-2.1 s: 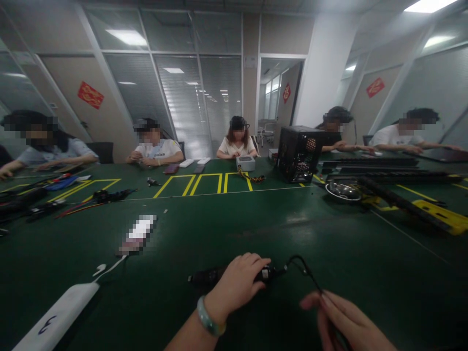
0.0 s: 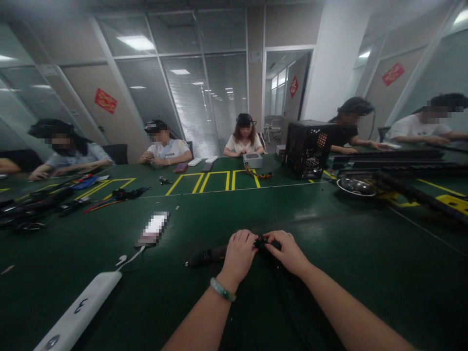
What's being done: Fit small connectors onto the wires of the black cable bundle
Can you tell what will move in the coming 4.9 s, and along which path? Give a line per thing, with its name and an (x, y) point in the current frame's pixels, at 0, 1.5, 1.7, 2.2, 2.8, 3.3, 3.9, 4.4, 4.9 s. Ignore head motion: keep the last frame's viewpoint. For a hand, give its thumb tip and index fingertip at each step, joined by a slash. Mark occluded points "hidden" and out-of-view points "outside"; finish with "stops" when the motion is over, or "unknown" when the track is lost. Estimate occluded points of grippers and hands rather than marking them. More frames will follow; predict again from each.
black cable with thin wire ends: (282, 286) (289, 295) (291, 296) (291, 295) (292, 297) (294, 297) (295, 299) stops
left hand: (255, 249)/(258, 240) (263, 255)/(265, 251) (263, 255)/(265, 251) (264, 253)/(266, 250) (266, 253)/(267, 251) stops
right hand: (269, 245)/(269, 246) (270, 253)/(270, 255) (272, 254)/(271, 256) (275, 257)/(274, 260) (277, 252)/(274, 250) (276, 251)/(274, 250) (276, 254)/(275, 253) (279, 256)/(279, 256) (279, 255)/(279, 255)

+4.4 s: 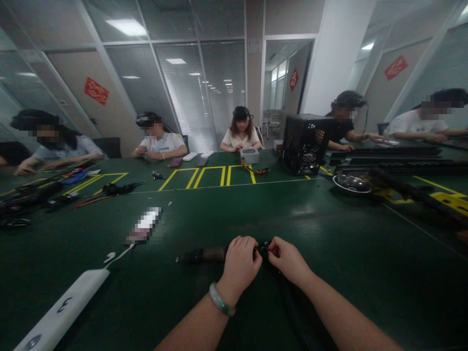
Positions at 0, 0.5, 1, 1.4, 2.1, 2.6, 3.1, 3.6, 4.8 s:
black cylindrical electric screwdriver body: (221, 254) (221, 254) (222, 253) (231, 246) (232, 239) (228, 246) (221, 247) (217, 249) (217, 250)
black cable with thin wire ends: (288, 296) (288, 296) (288, 299) (286, 293) (292, 289) (289, 294) (281, 296) (284, 298) (292, 310)
left hand: (256, 251)/(259, 249) (257, 253)/(262, 247) (256, 253)/(258, 241) (230, 253)/(230, 244) (228, 246)/(236, 231) (248, 253)/(252, 235) (250, 249)/(259, 242) (249, 251)/(254, 247) (252, 250)/(256, 248)

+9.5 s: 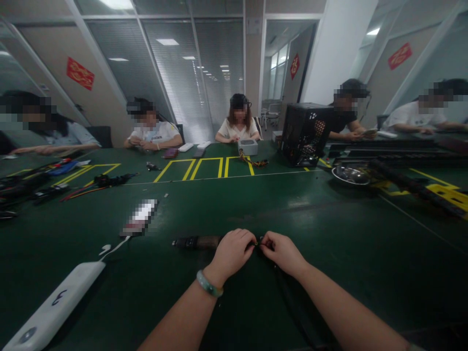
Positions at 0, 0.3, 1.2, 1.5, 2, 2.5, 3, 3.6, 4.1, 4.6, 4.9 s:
black cable with thin wire ends: (284, 292) (285, 293) (286, 296) (286, 296) (284, 293) (284, 291) (283, 289) (282, 288) (279, 284) (283, 294) (281, 291)

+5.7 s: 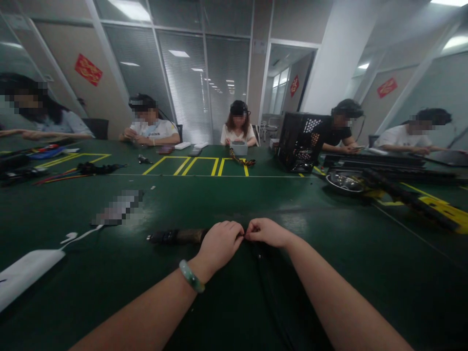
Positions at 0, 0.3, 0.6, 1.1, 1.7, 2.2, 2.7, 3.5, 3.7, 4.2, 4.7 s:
black cable with thin wire ends: (265, 291) (265, 284) (262, 275) (260, 268) (261, 271) (261, 273) (263, 278) (264, 280) (263, 278) stops

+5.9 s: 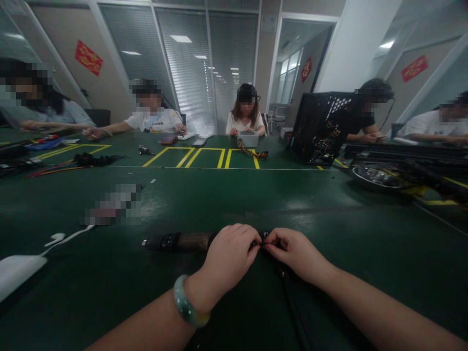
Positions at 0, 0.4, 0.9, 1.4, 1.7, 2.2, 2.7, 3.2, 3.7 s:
black cable with thin wire ends: (290, 299) (289, 298) (290, 298) (291, 305) (296, 320) (302, 329) (301, 320) (301, 329) (298, 328)

